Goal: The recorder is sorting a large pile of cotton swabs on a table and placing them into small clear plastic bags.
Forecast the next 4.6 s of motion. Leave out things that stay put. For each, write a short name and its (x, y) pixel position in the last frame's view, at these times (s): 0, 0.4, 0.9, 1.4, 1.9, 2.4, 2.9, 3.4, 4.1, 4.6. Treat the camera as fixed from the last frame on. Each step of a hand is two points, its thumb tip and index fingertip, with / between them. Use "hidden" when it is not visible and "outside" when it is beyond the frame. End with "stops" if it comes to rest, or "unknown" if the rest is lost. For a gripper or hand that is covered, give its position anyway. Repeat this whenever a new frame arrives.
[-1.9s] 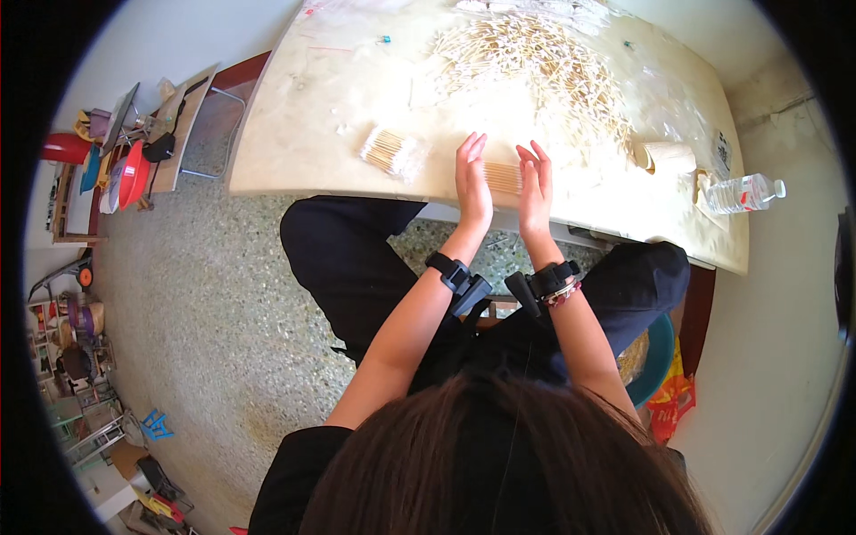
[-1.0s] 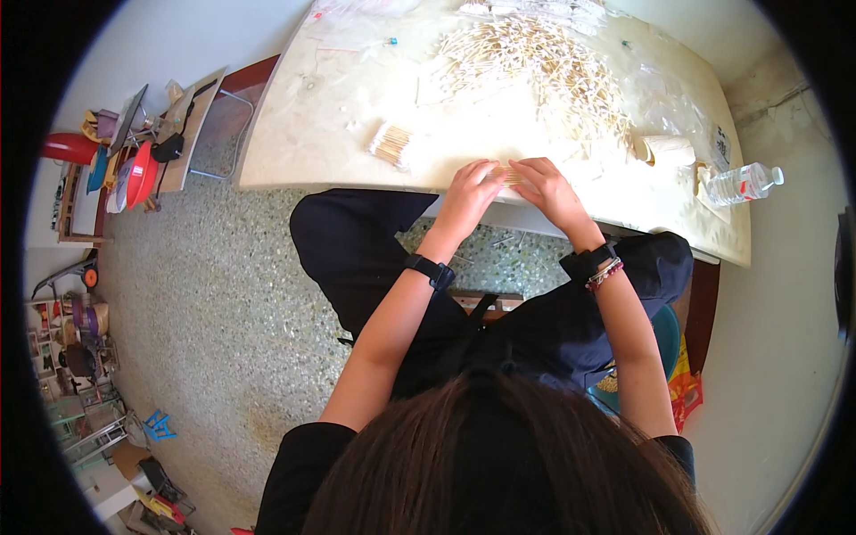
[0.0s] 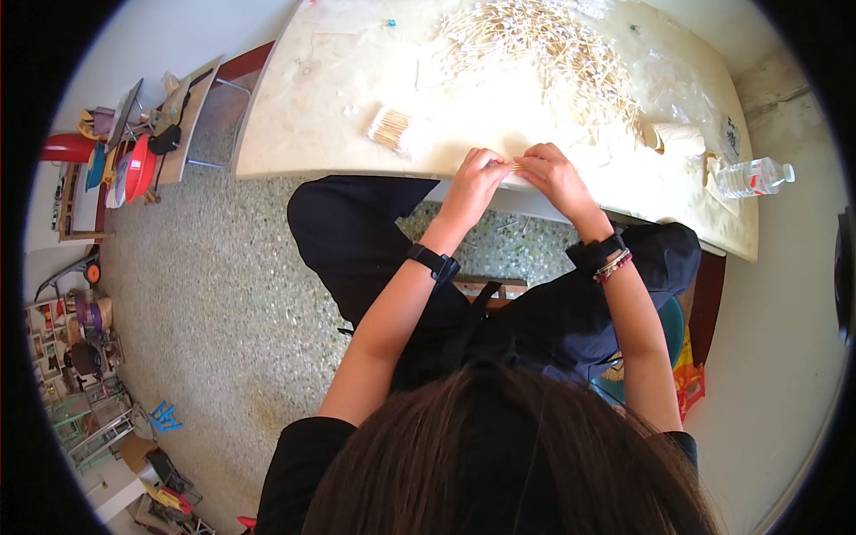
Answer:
small bunch of cotton swabs: (514, 167) (517, 170) (519, 171) (517, 168) (515, 166) (511, 172) (512, 189) (531, 169) (535, 174) (527, 166)
clear plastic bag filled with cotton swabs: (393, 130) (393, 130) (393, 130) (393, 130) (393, 130) (393, 130) (387, 125) (467, 151) (504, 163) (505, 161)
left hand: (504, 176)/(511, 168) (504, 177)/(511, 169) (501, 177)/(513, 167) (505, 173)/(510, 166) (507, 175)/(508, 168) (494, 157)/(491, 176) (424, 146)/(412, 140) (500, 170)/(489, 159) (500, 171)/(498, 167) (515, 179)/(516, 169)
right hand: (525, 175)/(521, 161) (524, 176)/(521, 166) (526, 176)/(531, 170) (521, 176)/(529, 167) (509, 159)/(524, 169) (511, 156)/(520, 190) (507, 171)/(513, 197) (530, 151)/(528, 178) (537, 161)/(544, 182) (533, 160)/(537, 157)

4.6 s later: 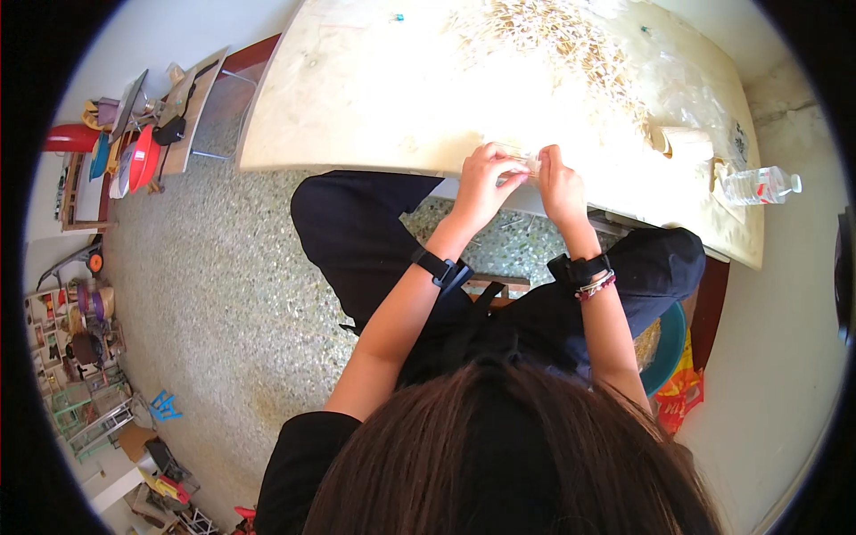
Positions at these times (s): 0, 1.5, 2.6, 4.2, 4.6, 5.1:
clear plastic bag filled with cotton swabs: (512, 160) (509, 164) (530, 167) (530, 147) stops
left hand: (521, 179)/(523, 169) (499, 159)/(495, 134) (532, 179)/(534, 158) (520, 135)/(535, 140) (531, 150)/(533, 140) (525, 149)/(519, 136)
right hand: (540, 160)/(544, 157) (528, 168)/(531, 177) (526, 173)/(534, 135) (539, 136)/(532, 127) (550, 139)/(529, 133) (538, 152)/(537, 138)

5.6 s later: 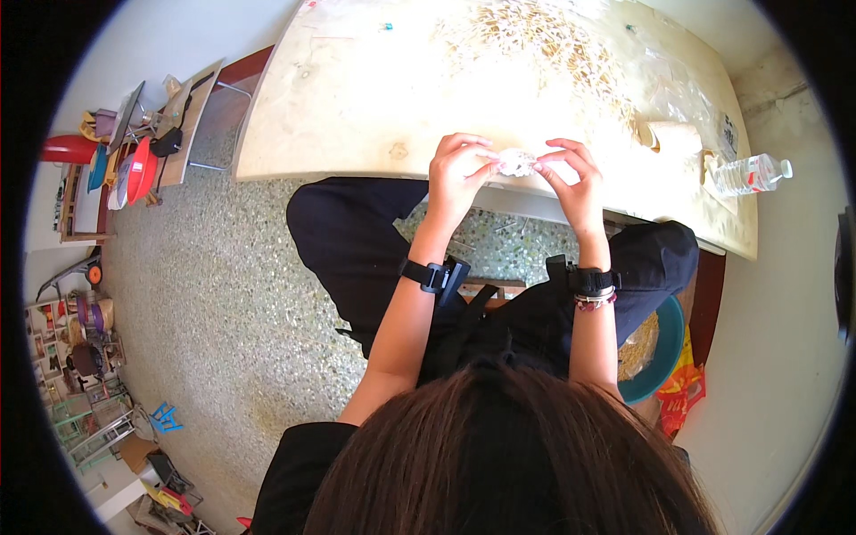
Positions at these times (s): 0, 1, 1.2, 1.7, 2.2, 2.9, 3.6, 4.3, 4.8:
clear plastic bag filled with cotton swabs: (516, 163) (520, 165) (520, 169) (521, 170) (524, 171) (561, 160) (554, 103) outside outside
left hand: (496, 164)/(493, 156) (510, 167)/(508, 158) (516, 170)/(513, 163) (515, 167)/(512, 160) (524, 169)/(522, 163) (540, 168)/(541, 164) (466, 153)/(459, 130) unknown
right hand: (538, 168)/(542, 160) (528, 167)/(534, 158) (528, 168)/(533, 161) (538, 164)/(539, 161) (542, 170)/(541, 165) (588, 161)/(583, 153) (568, 123)/(560, 116) (445, 6)/(448, 2) outside

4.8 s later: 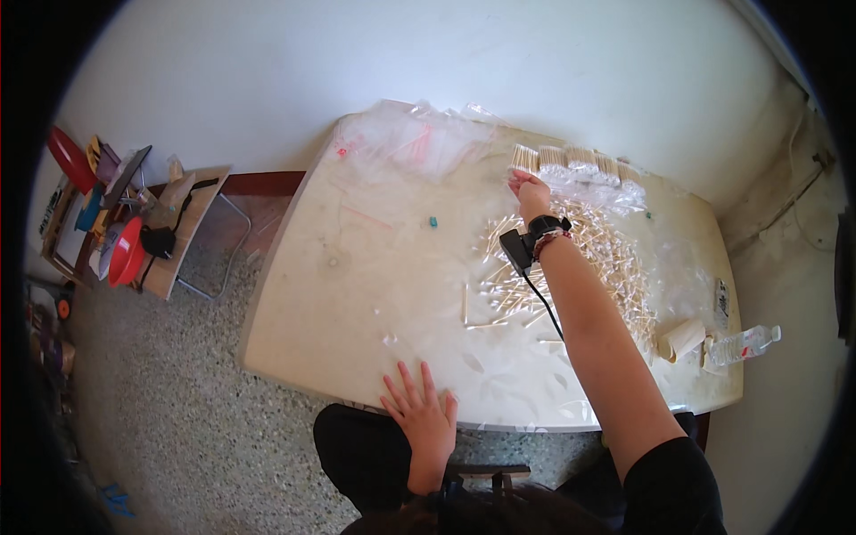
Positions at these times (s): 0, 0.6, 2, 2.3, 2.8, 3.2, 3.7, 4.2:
empty clear plastic bag: hidden hidden (693, 284) (595, 375) (523, 363) (523, 380) (524, 377) hidden
left hand: (451, 396)/(423, 364) (448, 398)/(421, 367) (513, 382)/(498, 345) (570, 382)/(546, 344) (501, 367)/(495, 347) (499, 384)/(495, 365) (505, 380)/(502, 363) unknown
right hand: (519, 181)/(514, 170) (522, 180)/(515, 173) (694, 293)/(688, 288) (616, 369)/(603, 359) unknown

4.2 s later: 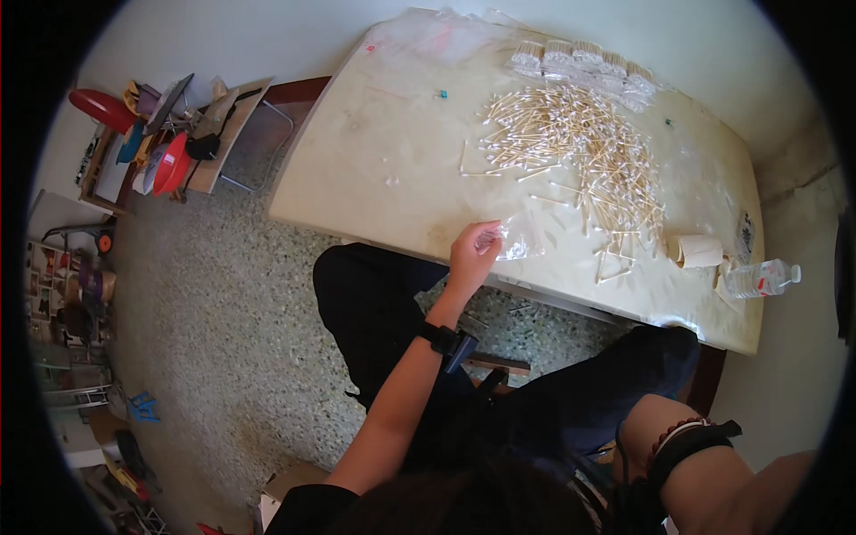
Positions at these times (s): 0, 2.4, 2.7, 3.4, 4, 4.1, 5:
empty clear plastic bag: hidden (519, 256) (524, 263) (517, 287) (526, 257) (513, 260) (513, 260)

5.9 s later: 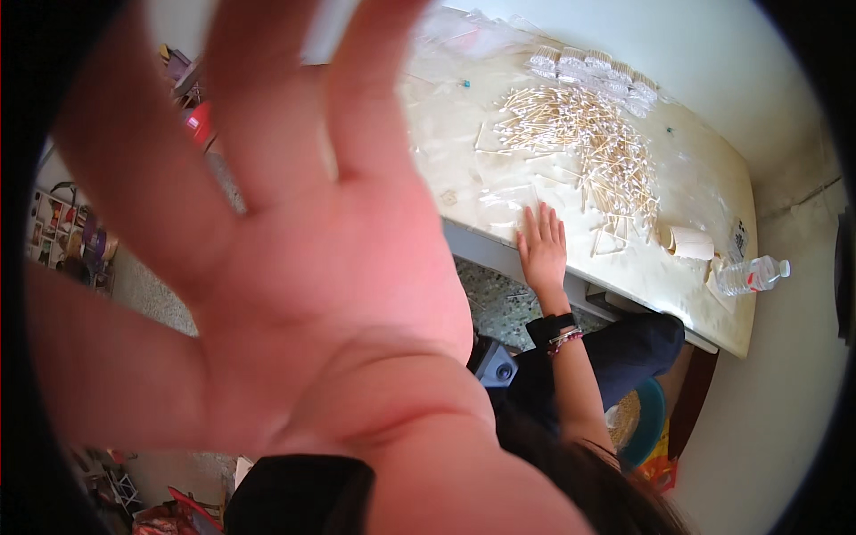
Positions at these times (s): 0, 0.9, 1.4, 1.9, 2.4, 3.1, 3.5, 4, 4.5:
empty clear plastic bag: (506, 207) (506, 207) (506, 207) (531, 225) (555, 236) (573, 260) (596, 285) (587, 300) (567, 295)

